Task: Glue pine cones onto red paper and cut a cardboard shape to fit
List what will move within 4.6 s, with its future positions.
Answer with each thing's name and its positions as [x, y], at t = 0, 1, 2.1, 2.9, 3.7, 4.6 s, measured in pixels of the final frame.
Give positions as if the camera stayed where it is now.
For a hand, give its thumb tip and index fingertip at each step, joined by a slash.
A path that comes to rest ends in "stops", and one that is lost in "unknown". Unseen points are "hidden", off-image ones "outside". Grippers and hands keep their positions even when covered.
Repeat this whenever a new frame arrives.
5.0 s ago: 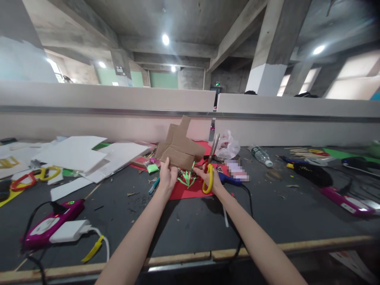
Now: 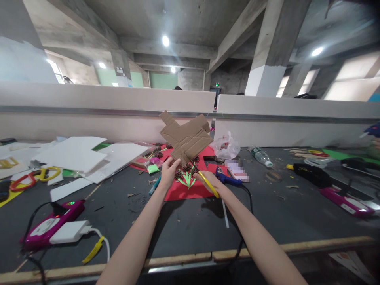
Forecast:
right hand: [192, 174]/[200, 182] [190, 176]/[199, 184] [190, 177]/[198, 182] [191, 176]/[200, 182] [189, 178]/[197, 185] [188, 181]/[198, 186]

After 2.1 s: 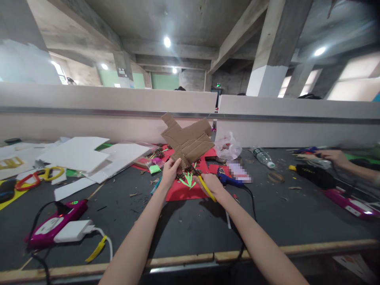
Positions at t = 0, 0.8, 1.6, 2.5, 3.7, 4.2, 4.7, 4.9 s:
brown cardboard sheet: [188, 140] [186, 139] [185, 142] [184, 144] [177, 142] [169, 141] [194, 155] [193, 155]
scissors with yellow and red handles: [201, 179] [201, 178] [200, 179] [199, 180] [196, 182] [207, 170] [223, 164] [221, 166]
left hand: [182, 159]/[180, 164] [181, 158]/[178, 164] [176, 155]/[178, 156] [177, 157]/[179, 156] [169, 155]/[171, 157] [165, 154]/[166, 158] [179, 160]/[180, 159] [173, 158]/[176, 156]
right hand: [192, 177]/[200, 182] [193, 176]/[201, 182] [191, 178]/[199, 185] [190, 181]/[200, 186] [187, 184]/[197, 185] [200, 167]/[203, 173] [212, 163]/[213, 165] [209, 165]/[212, 166]

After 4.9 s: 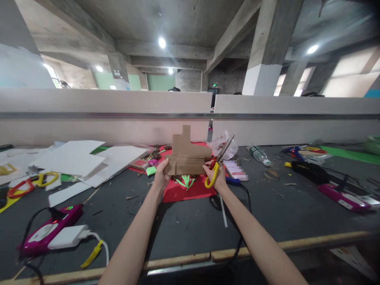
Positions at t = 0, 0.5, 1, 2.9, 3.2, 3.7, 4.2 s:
brown cardboard sheet: [188, 156] [195, 147] [183, 146] [191, 161] [192, 163] [192, 161] [173, 152]
scissors with yellow and red handles: [217, 165] [222, 169] [213, 167] [217, 165] [219, 165] [220, 164] [201, 168]
left hand: [169, 160]/[172, 158] [182, 172]/[185, 161] [181, 163]/[180, 164] [174, 162]/[175, 161] [179, 164]/[180, 160] [176, 163]/[180, 161] [161, 160]/[164, 156]
right hand: [205, 165]/[207, 166] [207, 163]/[212, 166] [200, 164]/[204, 169] [203, 163]/[209, 165] [203, 165]/[211, 165] [206, 162]/[210, 164] [200, 165]/[195, 181]

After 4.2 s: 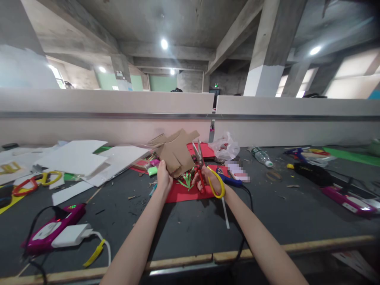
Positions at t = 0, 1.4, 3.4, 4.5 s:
brown cardboard sheet: [175, 152] [173, 148] [184, 155] [184, 157]
scissors with yellow and red handles: [204, 169] [200, 177] [197, 180] [195, 180]
left hand: [164, 160]/[167, 156] [162, 158]/[164, 157] [170, 159]/[174, 157] [173, 159]/[174, 156]
right hand: [202, 166]/[197, 182] [195, 182]/[202, 193] [189, 178]/[197, 189] [189, 178]/[197, 191]

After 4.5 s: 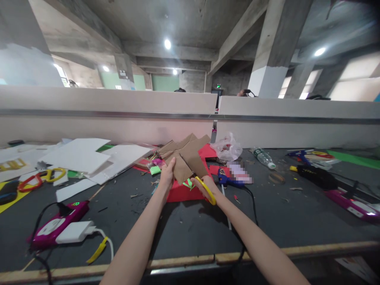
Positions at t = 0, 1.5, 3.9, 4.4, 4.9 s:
brown cardboard sheet: [186, 157] [183, 160] [198, 156] [194, 158] [167, 145]
scissors with yellow and red handles: [198, 180] [205, 185] [222, 165] [214, 167] [207, 169]
left hand: [176, 158]/[177, 155] [174, 162]/[173, 158] [193, 165]/[190, 161] [190, 168]/[193, 166] [171, 157]/[173, 158]
right hand: [191, 178]/[199, 191] [201, 177]/[208, 173] [207, 166]/[214, 167] unknown

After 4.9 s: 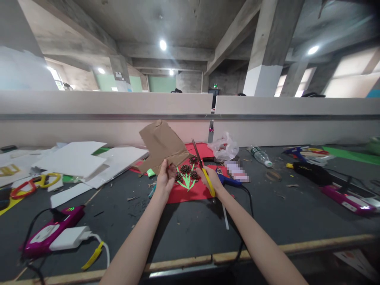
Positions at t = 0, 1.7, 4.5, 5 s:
brown cardboard sheet: [163, 146] [170, 146] [181, 154] [170, 148]
scissors with yellow and red handles: [204, 169] [200, 176] [197, 177] [204, 172]
left hand: [167, 159]/[169, 159] [171, 159]/[169, 161] [184, 169]/[184, 170] [174, 161]/[175, 166]
right hand: [197, 169]/[200, 175] [193, 177]/[197, 186] [190, 177]/[191, 176] [197, 172]/[198, 175]

